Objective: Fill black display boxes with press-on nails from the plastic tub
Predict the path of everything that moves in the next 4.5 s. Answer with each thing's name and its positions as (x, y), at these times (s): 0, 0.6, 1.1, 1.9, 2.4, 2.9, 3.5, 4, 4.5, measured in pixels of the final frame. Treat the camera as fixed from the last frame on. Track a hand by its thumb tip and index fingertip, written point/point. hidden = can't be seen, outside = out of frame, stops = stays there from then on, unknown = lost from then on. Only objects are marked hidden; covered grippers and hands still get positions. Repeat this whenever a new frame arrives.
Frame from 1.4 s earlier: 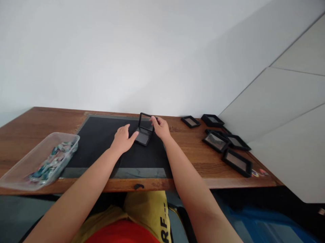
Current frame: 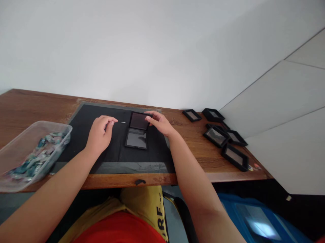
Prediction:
small stack of press-on nails: hidden (123, 129) (127, 129) (127, 130) (127, 131) (129, 132) (128, 131) (128, 132) (128, 133)
left hand: (112, 121)/(117, 123) (125, 127)/(122, 123) (126, 127)/(123, 124) (129, 131)/(127, 129) (128, 130)/(126, 128) (130, 133)/(126, 130) (130, 132)/(128, 132) (129, 135)/(127, 135) (130, 136)/(127, 136)
right hand: (144, 117)/(143, 114) (124, 137)/(123, 127) (127, 131)/(125, 127) (127, 132)/(125, 130) (128, 132)/(129, 134) (130, 132)/(131, 133) (128, 132)/(129, 132) (128, 134)/(127, 133) (129, 134)/(127, 134)

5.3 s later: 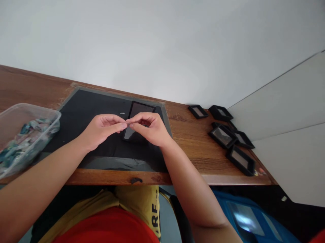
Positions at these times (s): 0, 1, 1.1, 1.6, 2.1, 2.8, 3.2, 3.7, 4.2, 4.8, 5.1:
left hand: (128, 126)/(125, 125) (125, 122)/(121, 126) (125, 122)/(121, 127) (127, 125)/(122, 130) (129, 126)/(123, 133) (127, 122)/(122, 132) (128, 123)/(122, 132) (128, 124)/(121, 133) (129, 124)/(122, 133) (129, 124)/(121, 134) (126, 122)/(123, 131)
right hand: (128, 125)/(125, 124) (129, 127)/(126, 126) (129, 125)/(126, 121) (124, 132)/(131, 133) (121, 132)/(121, 128) (123, 129)/(122, 121) (123, 129)/(123, 125) stops

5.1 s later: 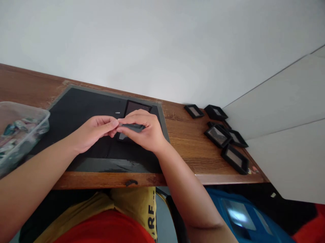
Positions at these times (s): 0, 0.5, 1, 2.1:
right hand: (117, 128)/(116, 125) (116, 129)/(114, 124) (116, 129)/(113, 124) (126, 123)/(125, 122)

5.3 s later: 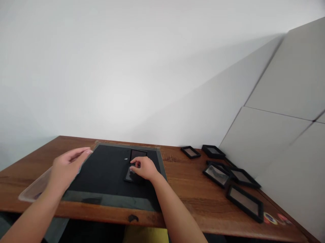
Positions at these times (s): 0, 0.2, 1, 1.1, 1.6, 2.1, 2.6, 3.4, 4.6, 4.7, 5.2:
small stack of press-on nails: (91, 151) (117, 155) (127, 160) stops
grey press-on nail: hidden hidden hidden hidden hidden (128, 162) (127, 162) (133, 170) (132, 167) (132, 165) (134, 164)
left hand: (95, 151)/(93, 150) (117, 155)/(115, 153) (128, 159)/(126, 160) (128, 158)/(126, 160) (128, 159)/(126, 163) (127, 159)/(125, 162) (126, 159)/(123, 162) (126, 161)/(120, 161) (126, 163)/(123, 165) stops
right hand: (131, 168)/(131, 165) (127, 169)/(128, 164) (127, 162)/(126, 160) (127, 162)/(126, 160) (126, 164)/(125, 163) (125, 165)/(124, 161) (124, 164)/(123, 161) (134, 171)/(134, 170) (134, 168)/(133, 169) (134, 166)/(133, 167) (136, 165)/(133, 165)

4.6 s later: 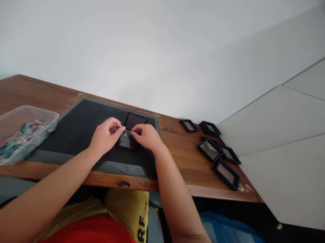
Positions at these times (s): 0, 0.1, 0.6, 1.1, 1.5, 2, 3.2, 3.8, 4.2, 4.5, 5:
small stack of press-on nails: (124, 128) (125, 128) (123, 126) (121, 123) (123, 124) (124, 126) (125, 125) (118, 121) stops
grey press-on nail: hidden hidden hidden hidden hidden hidden (127, 126) (130, 130) (132, 132) (131, 134) (130, 139)
left hand: (124, 127)/(119, 128) (124, 127)/(119, 128) (121, 125)/(119, 127) (120, 122)/(116, 124) (122, 123)/(116, 124) (127, 125)/(117, 125) (127, 125)/(121, 128) (122, 118)/(117, 124) (121, 119)/(118, 125) (116, 116)/(117, 124) (117, 117)/(117, 124)
right hand: (132, 133)/(130, 134) (133, 131)/(130, 132) (135, 131)/(131, 130) (129, 138)/(126, 136) (131, 129)/(129, 123) (125, 130)/(124, 126) (127, 127)/(123, 126) (132, 132)/(129, 132) (134, 133)/(131, 133) (133, 136)/(131, 136) (131, 140)/(131, 140)

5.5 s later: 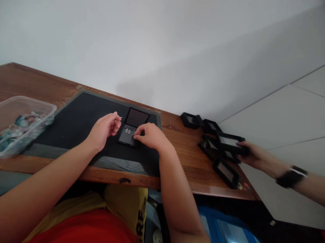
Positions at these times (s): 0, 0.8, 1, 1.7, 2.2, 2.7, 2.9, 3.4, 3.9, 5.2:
grey press-on nail: (133, 137) (137, 131) (137, 130) (133, 134) (133, 135) (134, 132) (133, 133) hidden hidden (132, 132)
right hand: (135, 137)/(135, 138) (139, 132)/(136, 129) (139, 132)/(135, 130) (135, 134)/(133, 134) (134, 136)/(135, 133) (138, 135)/(133, 134) (140, 134)/(133, 135) (132, 133)/(130, 128) (134, 134)/(131, 126) (137, 133)/(132, 133)

